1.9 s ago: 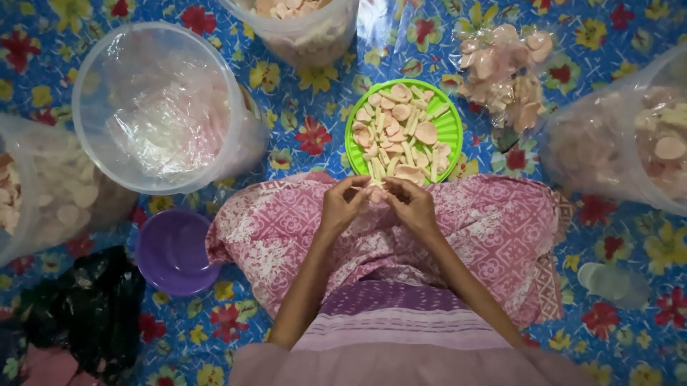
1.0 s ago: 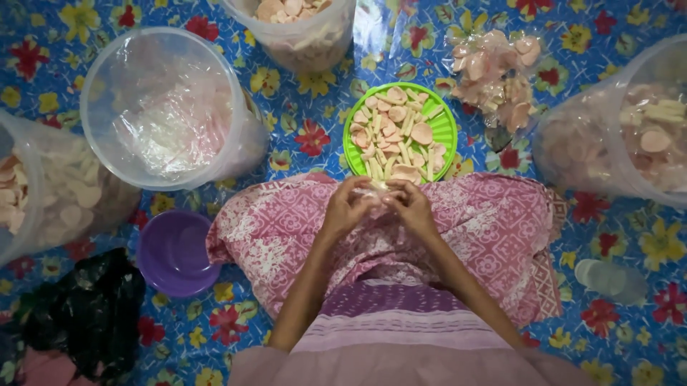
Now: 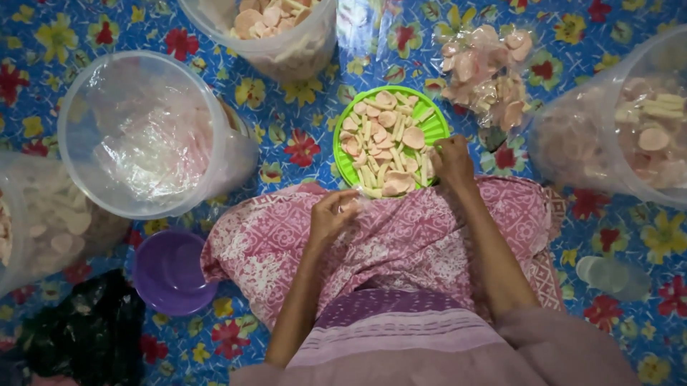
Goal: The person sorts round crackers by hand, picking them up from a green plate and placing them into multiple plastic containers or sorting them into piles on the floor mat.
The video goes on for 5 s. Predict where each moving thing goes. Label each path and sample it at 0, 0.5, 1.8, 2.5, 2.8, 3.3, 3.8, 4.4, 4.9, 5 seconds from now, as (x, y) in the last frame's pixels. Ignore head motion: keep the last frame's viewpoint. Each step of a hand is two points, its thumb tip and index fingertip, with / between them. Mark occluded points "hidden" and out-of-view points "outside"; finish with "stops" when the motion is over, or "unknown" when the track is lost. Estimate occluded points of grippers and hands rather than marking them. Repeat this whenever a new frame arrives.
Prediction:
clear plastic tub of crackers with label: (268, 26) (268, 26) (268, 26) (268, 26) (268, 26) (268, 26) (268, 26) outside (282, 33) (291, 48)
small clear cracker packet: (365, 200) (377, 195) (377, 202) (369, 203) (369, 209) (491, 115) (450, 94) stops
left hand: (366, 215)/(359, 195) (368, 210)/(361, 189) (372, 210)/(368, 196) (369, 197)/(369, 197) (362, 195)/(365, 203) (330, 205)/(333, 195) (308, 204)/(311, 196) (216, 19)/(210, 39) (283, 105)/(243, 101) (298, 122)/(258, 111)
right hand: (433, 156)/(434, 146) (408, 182)/(415, 175) (382, 213)/(380, 198) (376, 206)/(379, 203) (377, 214)/(382, 212) (483, 136)/(481, 126) (449, 175)/(450, 161) (427, 196)/(427, 193) stops

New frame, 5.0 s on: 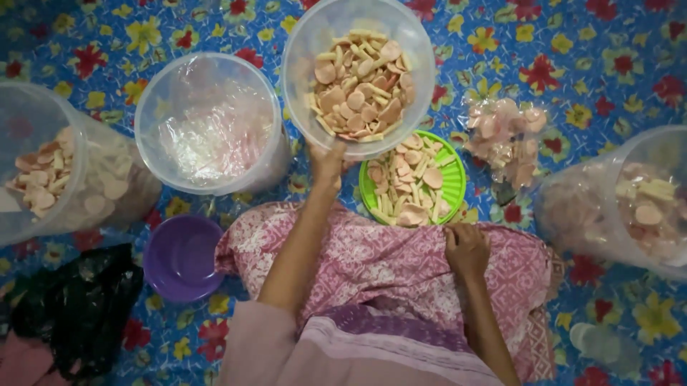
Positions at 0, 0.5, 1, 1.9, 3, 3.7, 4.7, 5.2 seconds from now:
clear plastic tub of crackers with label: (359, 77) (392, 103) (400, 110) (398, 104) (399, 103) (361, 58) (333, 53) (333, 53)
left hand: (346, 140)/(312, 125) (363, 171)/(343, 150) (374, 179)/(359, 165) (372, 173)/(354, 159) (369, 172)/(356, 160) (350, 121)/(332, 116) (360, 204)/(353, 195) (351, 209)/(346, 202)
right hand: (445, 231)/(446, 230) (446, 217)/(445, 210) (382, 142)/(388, 103) (379, 163)/(387, 132) (384, 175)/(392, 152) (411, 197)/(414, 175) (424, 232)/(432, 220) (418, 239)/(422, 238)

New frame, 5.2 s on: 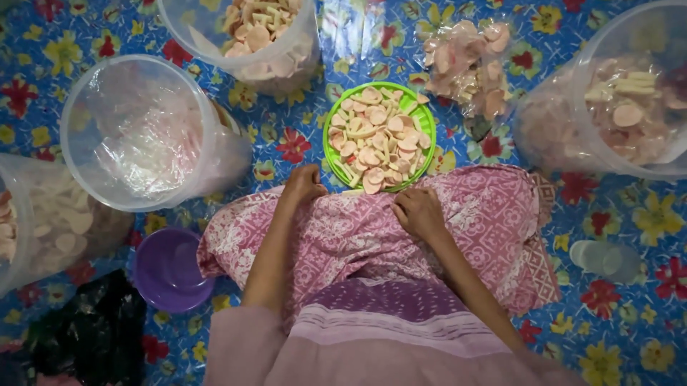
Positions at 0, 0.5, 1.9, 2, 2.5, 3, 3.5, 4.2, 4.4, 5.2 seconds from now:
left hand: (323, 191)/(315, 185) (361, 174)/(342, 131) (359, 197)/(354, 188) (359, 198)/(353, 190) (375, 156)/(361, 137) (278, 153)/(277, 146) (128, 157)/(118, 149) (65, 161)/(64, 147) (34, 167)/(20, 149) (173, 159)/(178, 168)
right hand: (393, 207)/(397, 205) (392, 208)/(387, 194) (385, 209)/(385, 205) (384, 209)/(386, 206) (382, 208)/(385, 203) (378, 208)/(378, 199) (377, 208)/(377, 203) (381, 207)/(381, 198) (385, 204)/(385, 195) (385, 210)/(383, 200)

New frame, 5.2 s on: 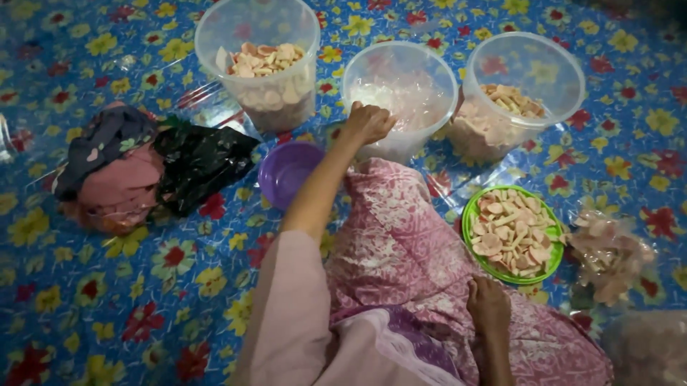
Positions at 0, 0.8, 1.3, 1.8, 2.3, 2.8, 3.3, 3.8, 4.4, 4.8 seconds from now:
bunch of empty clear plastic bags: hidden hidden hidden (400, 110) (373, 77) (397, 34) (451, 167) (440, 178) (432, 173) (432, 173)
small clear plastic bag: hidden hidden hidden hidden hidden hidden hidden hidden (473, 234) (489, 248)
left hand: (392, 116)/(381, 124) (389, 130)/(403, 96) (395, 131)/(410, 82) (409, 113)/(413, 87) (372, 66)/(379, 53) (412, 32)/outside (472, 190)/(490, 187) (436, 198)/(444, 182) (478, 219)/(477, 216) (448, 195)/(443, 149)
right hand: (471, 283)/(475, 275) (444, 289)/(449, 279) (439, 283)/(445, 275) (434, 281)/(442, 273) (435, 281)/(441, 274) (439, 280)/(446, 278) (440, 285)/(448, 285) (432, 282)/(438, 279) (475, 241)/(476, 237) (504, 259)/(502, 256)

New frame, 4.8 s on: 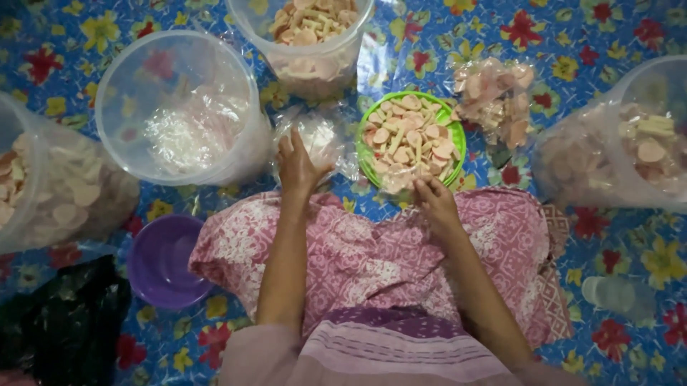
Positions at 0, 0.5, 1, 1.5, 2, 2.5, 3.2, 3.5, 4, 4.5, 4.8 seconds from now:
small clear plastic bag: (401, 182) (407, 184) (399, 180) (405, 188) (405, 193) (402, 189) (397, 175) (390, 170) (397, 173) (401, 178) (398, 182)
left hand: (334, 165)/(297, 128) (407, 196)/(404, 162) (383, 169)/(377, 162) (404, 194)/(401, 188) (400, 191)/(398, 191) (399, 196)/(400, 185) (384, 179)/(383, 163) (380, 172)/(376, 156) (384, 174)/(382, 158) (391, 184)/(389, 167) (392, 187)/(392, 166)
right hand: (419, 182)/(416, 180) (421, 184)/(419, 184) (415, 189)/(416, 186) (407, 196)/(409, 193) (409, 197)/(412, 197) (408, 201)/(404, 196) (410, 182)/(410, 170) (401, 173)/(405, 160) (412, 170)/(419, 164) (411, 178)/(416, 172) (403, 181)/(407, 173)

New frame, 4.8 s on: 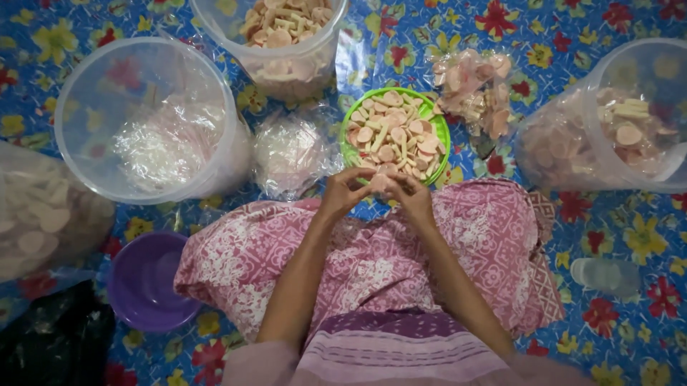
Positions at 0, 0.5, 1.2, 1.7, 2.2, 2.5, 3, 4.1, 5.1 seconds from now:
left hand: (376, 190)/(374, 169) (380, 193)/(382, 173) (362, 176)/(361, 160) (369, 178)/(369, 160) (371, 186)/(371, 169) (369, 183)/(369, 164) (375, 189)/(374, 167) (379, 188)/(377, 173) (379, 197)/(381, 178)
right hand: (386, 183)/(390, 174) (383, 190)/(389, 177) (388, 157)/(387, 146) (393, 173)/(396, 172) (391, 188)/(390, 187) (395, 186)/(395, 186) (387, 190)/(386, 189) (374, 202)/(378, 189) (383, 201)/(385, 197)

